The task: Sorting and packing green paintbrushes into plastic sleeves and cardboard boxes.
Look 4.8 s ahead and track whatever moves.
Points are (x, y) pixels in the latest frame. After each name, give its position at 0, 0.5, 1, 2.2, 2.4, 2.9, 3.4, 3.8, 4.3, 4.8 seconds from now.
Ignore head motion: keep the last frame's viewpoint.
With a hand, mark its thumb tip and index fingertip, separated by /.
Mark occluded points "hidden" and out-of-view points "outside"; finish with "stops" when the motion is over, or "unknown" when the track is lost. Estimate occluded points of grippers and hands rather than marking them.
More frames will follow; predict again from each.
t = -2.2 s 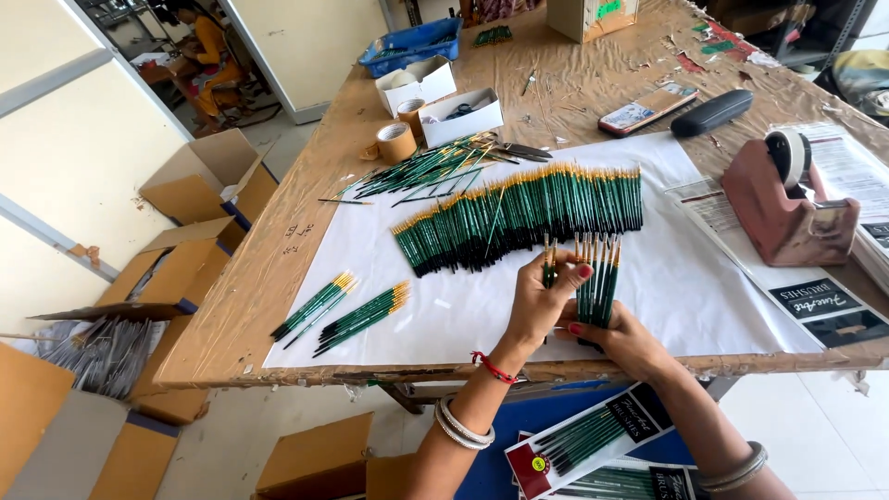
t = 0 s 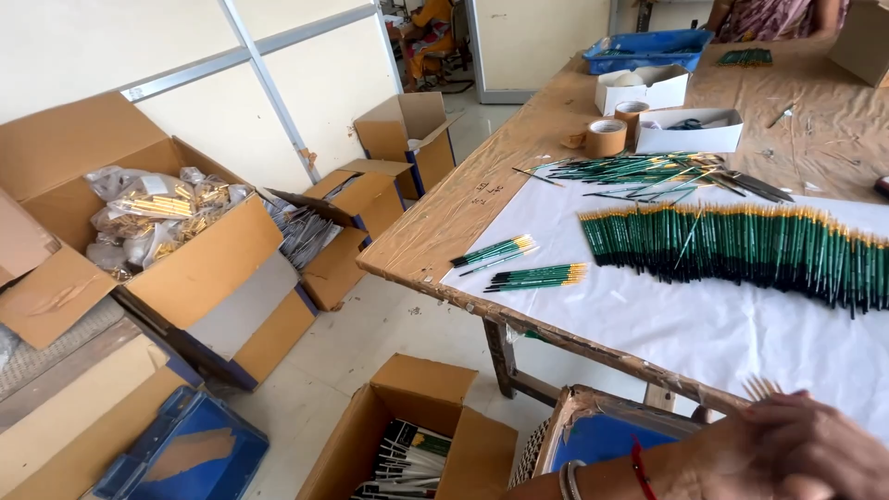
bunch of green paintbrushes: (767, 403) outside outside outside outside outside outside outside outside hidden
left hand: (807, 405)/(836, 443) outside outside outside outside outside outside outside outside outside
right hand: outside/(791, 466) outside outside outside outside outside outside outside outside outside

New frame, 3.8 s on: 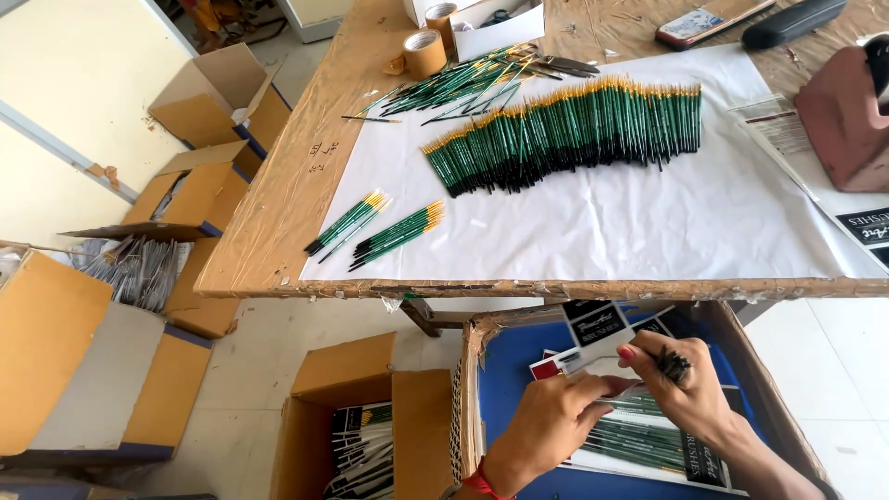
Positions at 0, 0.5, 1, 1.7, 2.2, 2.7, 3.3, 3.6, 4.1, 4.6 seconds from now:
bunch of green paintbrushes: (672, 365) (634, 336) hidden hidden hidden hidden hidden hidden hidden hidden
printed plastic brush sleeve: (608, 354) (578, 357) (634, 356) (641, 450) (646, 455) (634, 452) (647, 470) (636, 461) (606, 389) hidden
large bunch of green paintbrushes: hidden hidden hidden hidden hidden hidden hidden hidden (657, 126) (679, 125)
left hand: (616, 416)/(612, 396) (596, 391)/(618, 379) (607, 372)/(586, 370) (613, 388)/(627, 386) (629, 402)/(644, 394) (611, 401)/(622, 384) (598, 424)/(612, 421) (585, 411)/(596, 410) (492, 252)/(502, 252) (495, 255)/(507, 256)
right hand: (623, 353)/(626, 366) (585, 342)/(595, 359) (619, 391)/(629, 304) (649, 441)/(651, 412) (642, 402)/(630, 373) (753, 413)/(739, 381) (701, 438)/(688, 439) (687, 439)/(676, 411) (640, 254)/(634, 249) (657, 110)/(684, 107)

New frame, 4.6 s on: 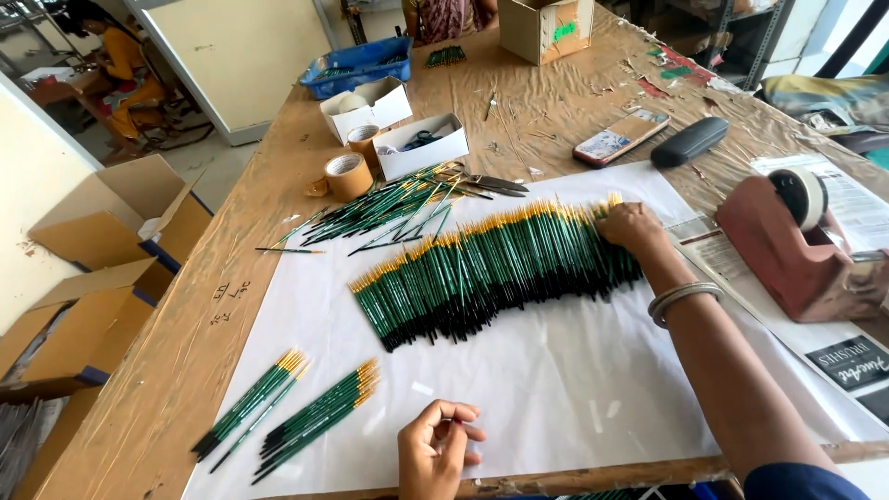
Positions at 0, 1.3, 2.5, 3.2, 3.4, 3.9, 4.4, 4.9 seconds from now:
large bunch of green paintbrushes: (621, 239) (576, 296) (575, 302) (580, 301) (586, 302) (581, 304) (570, 300) (579, 303)
single green paintbrush: hidden hidden hidden hidden hidden hidden (449, 270) (511, 296)
left hand: (456, 420)/(471, 421) (591, 331)/(598, 314) (586, 335)/(584, 328) (589, 336)/(589, 324) (585, 325)/(579, 309) (568, 306)/(563, 291) (473, 260)/(484, 252) (546, 291)/(546, 285)
right hand: (595, 222)/(618, 217) (564, 348)/(554, 339) (561, 356)/(552, 347) (560, 355)/(551, 346) (560, 354)/(550, 347) (556, 357)/(545, 347) (553, 353)/(539, 341) (555, 350)/(538, 337)

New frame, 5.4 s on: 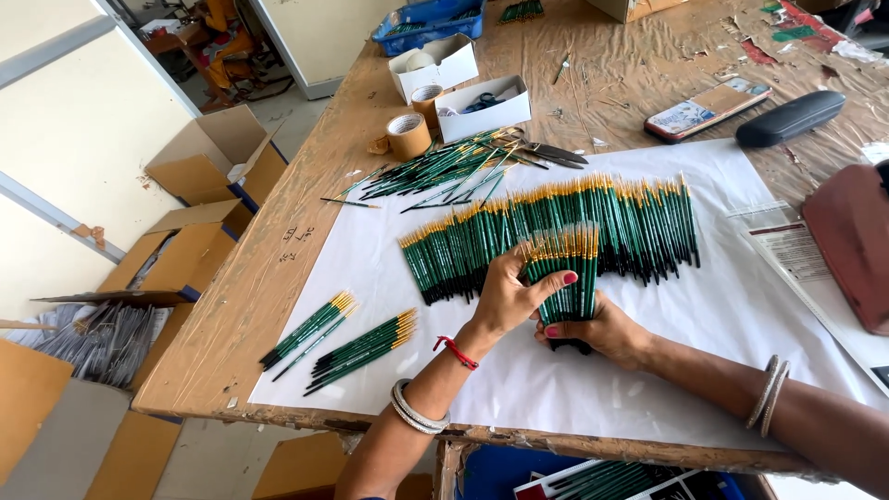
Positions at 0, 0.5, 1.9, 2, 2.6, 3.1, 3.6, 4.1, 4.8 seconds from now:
large bunch of green paintbrushes: (565, 281) (562, 280) (565, 279) (565, 278) (560, 282) (561, 286) (562, 285) (562, 285) (581, 264)
left hand: (570, 276)/(566, 253) (557, 272)/(564, 262) (538, 254)/(536, 266) (540, 255)/(545, 258) (553, 270)/(559, 262) (573, 279)/(572, 255) (562, 275)/(564, 267) (568, 276)/(567, 267) (517, 252)/(500, 244)
right hand: (550, 331)/(540, 317) (551, 331)/(538, 315) (549, 329)/(539, 315) (550, 329)/(539, 315) (550, 332)/(539, 317) (549, 335)/(538, 320) (548, 335)/(538, 323) (549, 336)/(536, 320) (560, 305)/(549, 293)

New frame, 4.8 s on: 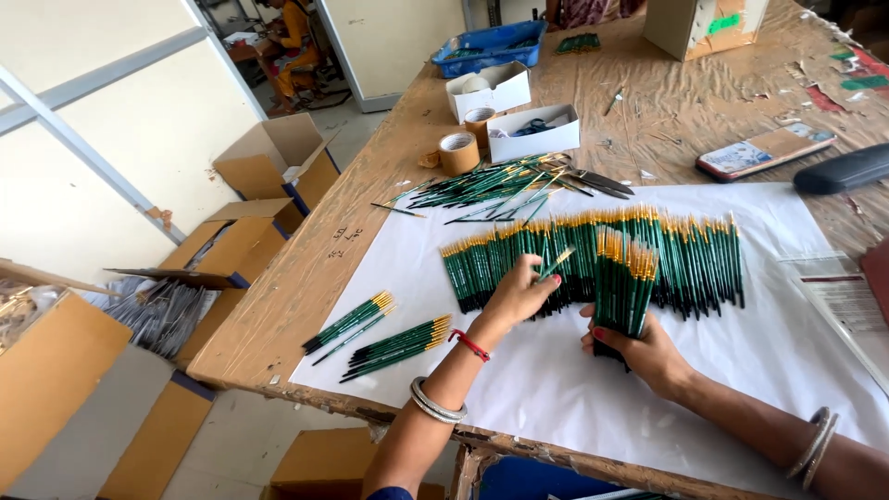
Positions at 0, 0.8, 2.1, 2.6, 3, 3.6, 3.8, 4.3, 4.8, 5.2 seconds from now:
large bunch of green paintbrushes: (622, 292) (596, 301) (599, 293) (602, 293) (602, 294) (607, 298) (606, 300) (600, 298) (599, 264) (601, 269)
small bunch of green paintbrushes: hidden hidden hidden (566, 280) (545, 292) (544, 283) (553, 291) (550, 289) (514, 325) (453, 347)
left hand: (557, 273)/(540, 264) (607, 294)/(612, 281) (575, 269)/(570, 264) (571, 260)/(575, 264) (582, 270)/(580, 274) (561, 256)/(570, 265) (588, 278)/(589, 279) (585, 277)/(589, 272) (531, 318)/(520, 337) (480, 357)/(441, 344)
right hand: (597, 330)/(586, 317) (580, 340)/(564, 331) (576, 335)/(571, 321) (578, 334)/(564, 303) (576, 336)/(562, 309) (574, 334)/(557, 317) (573, 336)/(555, 322) (570, 334)/(552, 321) (580, 290)/(570, 305) (601, 286)/(596, 312)

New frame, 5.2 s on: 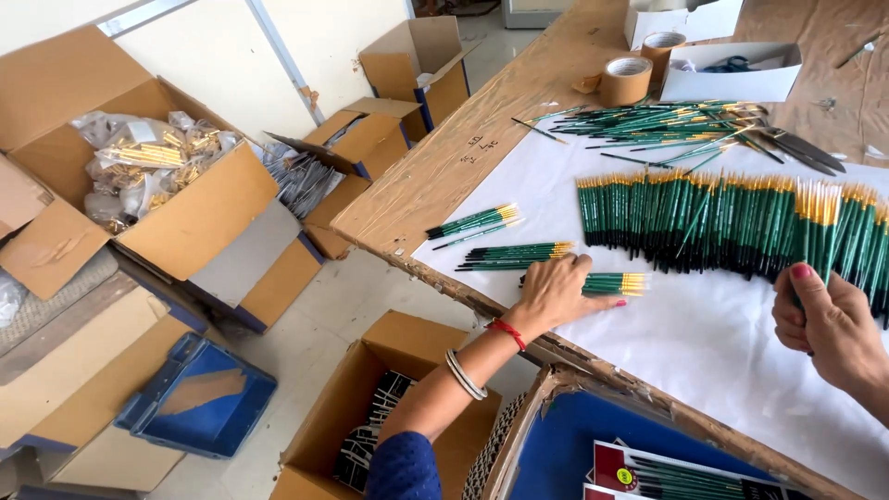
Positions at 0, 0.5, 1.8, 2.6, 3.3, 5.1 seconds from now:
large bunch of green paintbrushes: (814, 247) outside (853, 361) (856, 363) (856, 366) (874, 393)
small bunch of green paintbrushes: (590, 283) (618, 281) (597, 282) stops
left hand: (618, 302)/(575, 278) (652, 307)/(623, 267) (888, 431)/outside (885, 425)/outside (887, 430)/outside unknown
right hand: (805, 267)/(780, 294) (861, 395)/(824, 390) (792, 403)/(799, 380) (796, 404)/(811, 374) (794, 406)/(798, 385) (811, 433)/(796, 409)

